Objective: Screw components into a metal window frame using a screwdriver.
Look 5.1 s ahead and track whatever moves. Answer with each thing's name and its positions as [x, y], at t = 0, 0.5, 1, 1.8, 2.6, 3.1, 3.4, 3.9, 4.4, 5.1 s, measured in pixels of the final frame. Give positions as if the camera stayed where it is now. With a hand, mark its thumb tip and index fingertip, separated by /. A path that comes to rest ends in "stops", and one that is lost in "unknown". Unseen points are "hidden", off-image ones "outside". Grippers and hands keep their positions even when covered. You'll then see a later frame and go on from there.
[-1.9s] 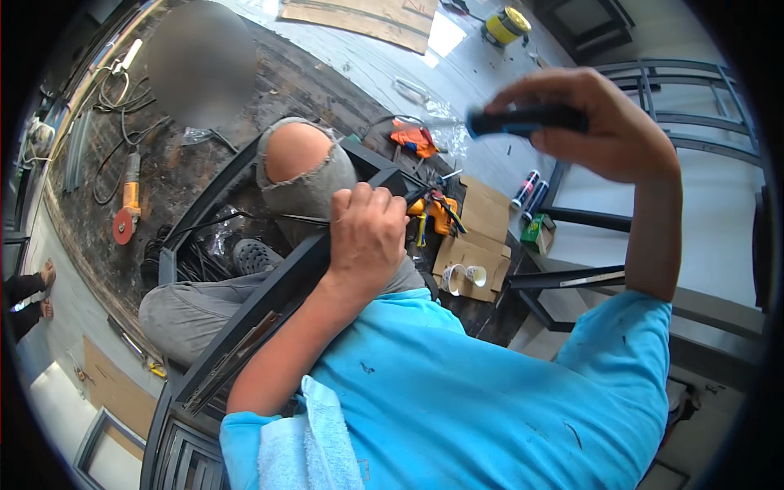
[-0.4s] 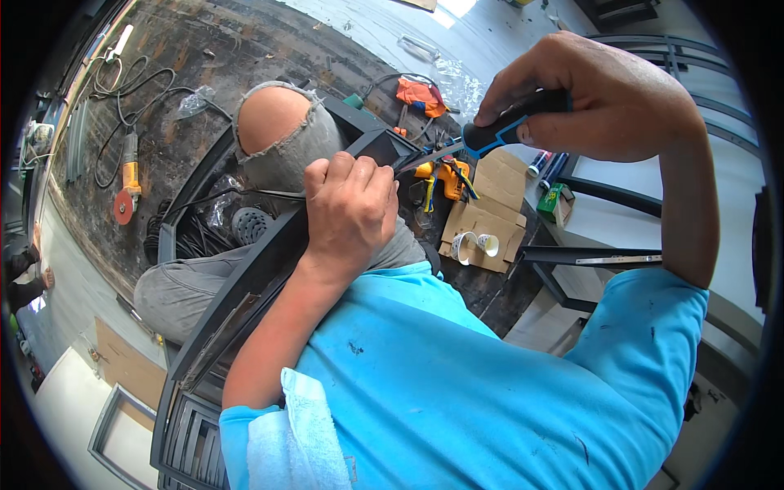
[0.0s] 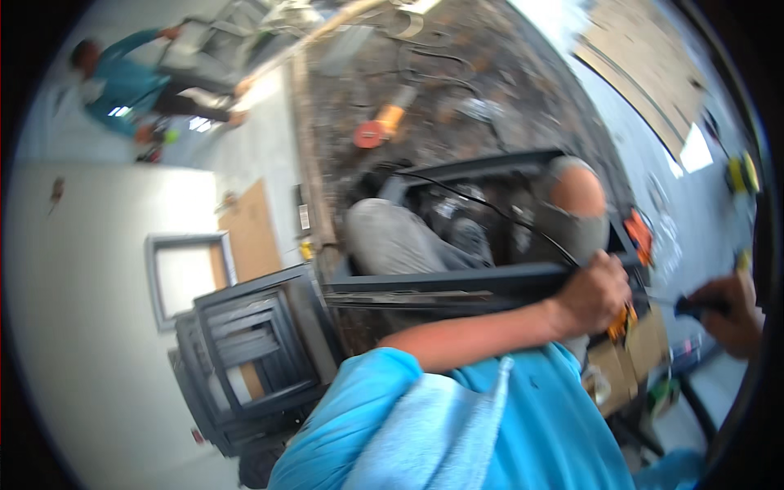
blue and black screwdriver: [686, 305] [677, 297] [661, 262] [701, 286] [687, 249] [688, 244] [693, 249] [654, 236] [651, 243] [636, 244]
dark gray metal window frame: [472, 284] [453, 287] [470, 284] [508, 278] [524, 277] [524, 276] [519, 278] [510, 280] [509, 280] [503, 281]
black rubber seal strip: [514, 220] [487, 214] [514, 229] [531, 235] [536, 238] [540, 235] [540, 228] [530, 234] stops
metal friction hinge: [410, 296] [403, 301] [406, 304] [424, 302] [442, 304] [464, 303] [471, 304] [449, 306] [440, 303] [440, 303]
left hand: [614, 301]/[611, 298] [611, 294]/[608, 291] [596, 292]/[597, 287] [599, 295]/[609, 288] [624, 290]/[628, 281] [608, 294]/[611, 284] [595, 300]/[605, 282] [595, 294]/[600, 285] [595, 297]/[598, 287] [591, 299]/[592, 290]
right hand: [709, 318]/[706, 298] [706, 312]/[697, 297] [676, 279]/[673, 270] [725, 298]/[716, 283] [703, 273]/[690, 245] [693, 276]/[680, 245] [695, 280]/[680, 243] [634, 259]/[651, 212] [646, 241]/[657, 220] [631, 238]/[638, 221]

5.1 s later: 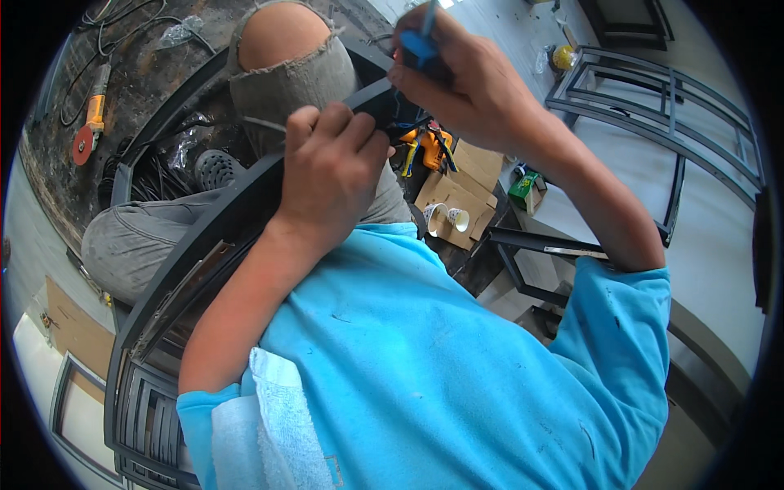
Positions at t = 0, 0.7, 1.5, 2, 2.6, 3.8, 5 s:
blue and black screwdriver: [419, 51] [409, 61] [393, 49] [372, 53] [385, 61] [398, 69] [375, 40]
dark gray metal window frame: [251, 196] [243, 202] [234, 211] [226, 219] [228, 214] [233, 209] [223, 221]
black rubber seal strip: [251, 121] [242, 129] [222, 139] [216, 147] [216, 151] [223, 145] [209, 158]
left hand: [384, 152]/[380, 141] [373, 162]/[370, 146] [361, 171]/[358, 157] [352, 177]/[349, 160] [347, 174]/[349, 158] [354, 173]/[359, 155] [340, 181]/[340, 173]
right hand: [406, 46]/[412, 21] [399, 66]/[407, 29] [369, 67]/[389, 43] [369, 59]/[366, 28] [367, 83]/[374, 52] [382, 80]/[381, 60] [354, 70]/[356, 41]

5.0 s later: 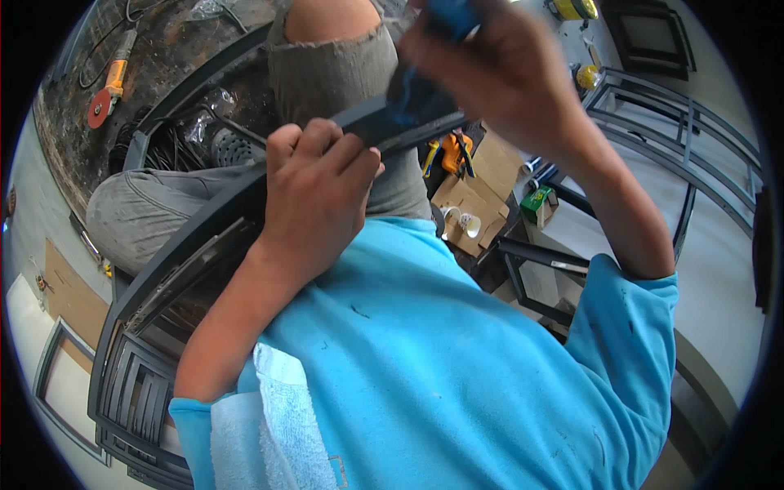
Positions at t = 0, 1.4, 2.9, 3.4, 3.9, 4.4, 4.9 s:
blue and black screwdriver: [435, 34] [410, 80] [414, 53] [392, 84] [385, 87] [393, 63] [359, 83]
dark gray metal window frame: [245, 196] [230, 210] [234, 211] [238, 212] [231, 216] [212, 235] [209, 239]
black rubber seal strip: [239, 129] [218, 143] [222, 155] [225, 162] [217, 165] [200, 167] [196, 174]
metal friction hinge: [198, 260] [197, 263] [199, 264] [204, 264] [195, 273] [185, 285] [180, 290]
left hand: [372, 170]/[374, 162] [339, 182]/[358, 161] [357, 184]/[359, 170] [347, 186]/[354, 177] [346, 184]/[350, 178] [318, 201]/[326, 195] [317, 207]/[321, 197]
right hand: [412, 59]/[414, 32] [395, 95]/[392, 66] [378, 85]/[387, 62] [400, 56]/[397, 17] [397, 70]/[403, 38] [344, 120]/[352, 88] [331, 121]/[344, 87]

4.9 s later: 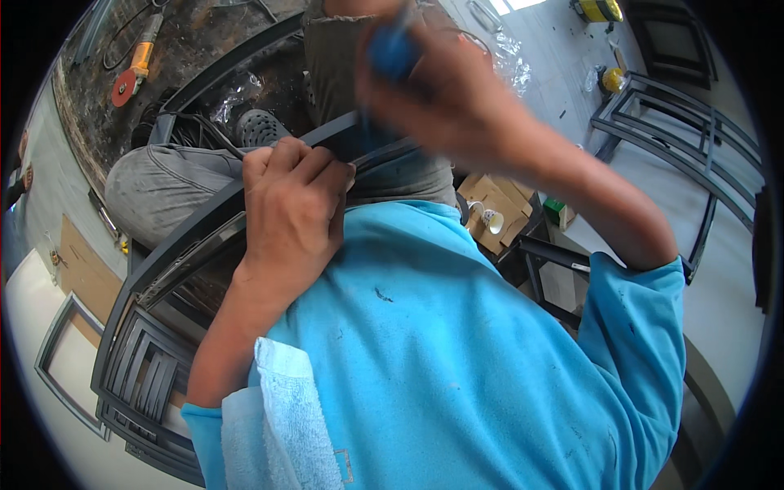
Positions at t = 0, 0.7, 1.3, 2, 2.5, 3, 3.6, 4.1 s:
blue and black screwdriver: [392, 55] [378, 76] [350, 42] [380, 53] [509, 187] [488, 171] [480, 173] [446, 162]
dark gray metal window frame: [230, 206] [227, 208] [214, 216] [219, 216] [255, 194] stops
black rubber seal strip: [223, 141] [221, 141] [212, 146] [209, 154] [215, 163] stops
left hand: [343, 181]/[348, 171] [331, 190]/[339, 183] [319, 199]/[325, 186] [335, 203]/[330, 183] [351, 184]/[354, 166] stops
right hand: [364, 89]/[377, 58] [345, 111]/[347, 73] [328, 92]/[340, 54] [366, 93]/[350, 55] [555, 207]/[504, 159] [540, 186]/[485, 152] [535, 187]/[478, 152] [519, 161]/[455, 138]

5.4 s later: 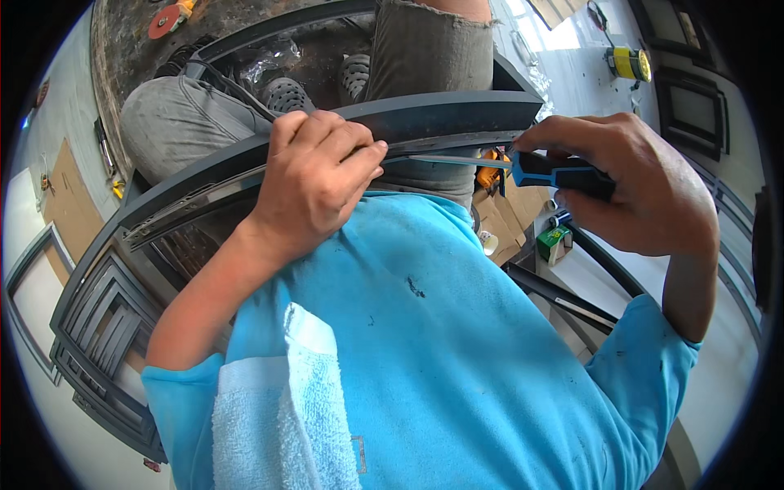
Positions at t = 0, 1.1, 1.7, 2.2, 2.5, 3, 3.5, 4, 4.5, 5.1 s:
blue and black screwdriver: [527, 168] [550, 147] [647, 60] [421, 65] [350, 60] [328, 50] [329, 73] [329, 38] [527, 12] [475, 65]
dark gray metal window frame: [257, 157] [266, 154] [263, 156] [326, 131] [334, 134] [320, 154] [286, 167] [309, 160] [252, 164] [249, 165]
black rubber seal strip: [243, 98] [242, 105] [229, 89] [292, 124] [292, 124] [292, 124] [292, 124] [292, 124] [248, 88] [232, 117]
metal friction hinge: [202, 203] [202, 202] [203, 201] [146, 230] [173, 215] [164, 188] [115, 167] [63, 186] [54, 179] [59, 189]
left hand: [372, 173]/[381, 153] [376, 165]/[388, 150] [370, 172]/[389, 153] [282, 170]/[272, 143] [301, 169]/[286, 144] [279, 130]/[277, 98] unknown
right hand: [582, 186]/[534, 144] [601, 171]/[559, 120] [623, 106]/[597, 30] [414, 106]/[406, 75] [357, 87]/[339, 42] [318, 79]/[318, 64] [330, 88]/[331, 72] [323, 61]/[326, 48] [493, 22]/[473, 4] [447, 87]/[443, 44]

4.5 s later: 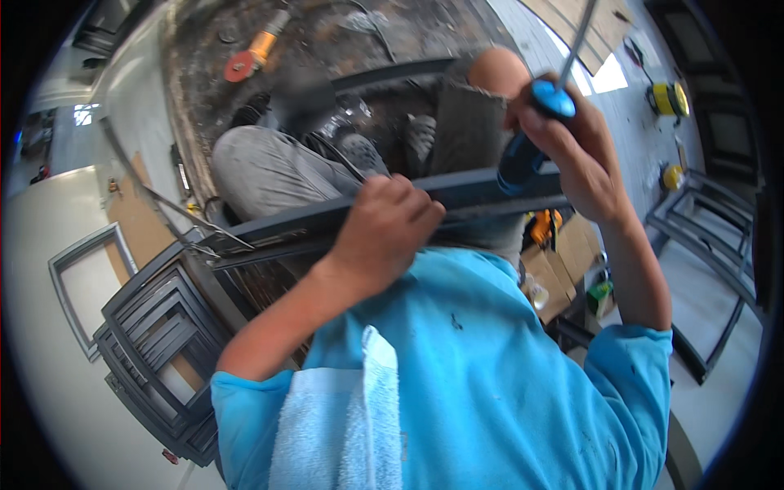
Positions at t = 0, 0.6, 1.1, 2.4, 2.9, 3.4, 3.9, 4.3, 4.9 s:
blue and black screwdriver: [549, 103] [513, 149] [482, 149] [464, 116] [451, 123] [436, 121] [476, 148] [468, 120] [461, 160]
dark gray metal window frame: [337, 220] [334, 221] [336, 224] [321, 220] [314, 223] [307, 225] [333, 218] stops
black rubber seal strip: [333, 157] [320, 180] [319, 177] [307, 175] [304, 180] [300, 179] [312, 187] stops
metal friction hinge: [153, 202] [158, 212] [165, 210] [174, 222] [173, 223] [174, 223] [178, 217] [175, 221] [175, 213]
left hand: [416, 221]/[432, 207] [423, 235]/[431, 225] [425, 229]/[427, 221] [415, 237]/[412, 226] [412, 238]/[409, 228] [399, 237]/[401, 227] [419, 236]/[420, 231] [413, 237]/[414, 230] [414, 235]/[423, 222]
right hand: [522, 119]/[508, 98] [492, 170]/[489, 131] [465, 163]/[461, 133] [443, 153]/[441, 122] [442, 138]/[433, 129] [410, 152]/[421, 133] [457, 161]/[453, 136] [443, 157]/[436, 124] [445, 181]/[444, 152]

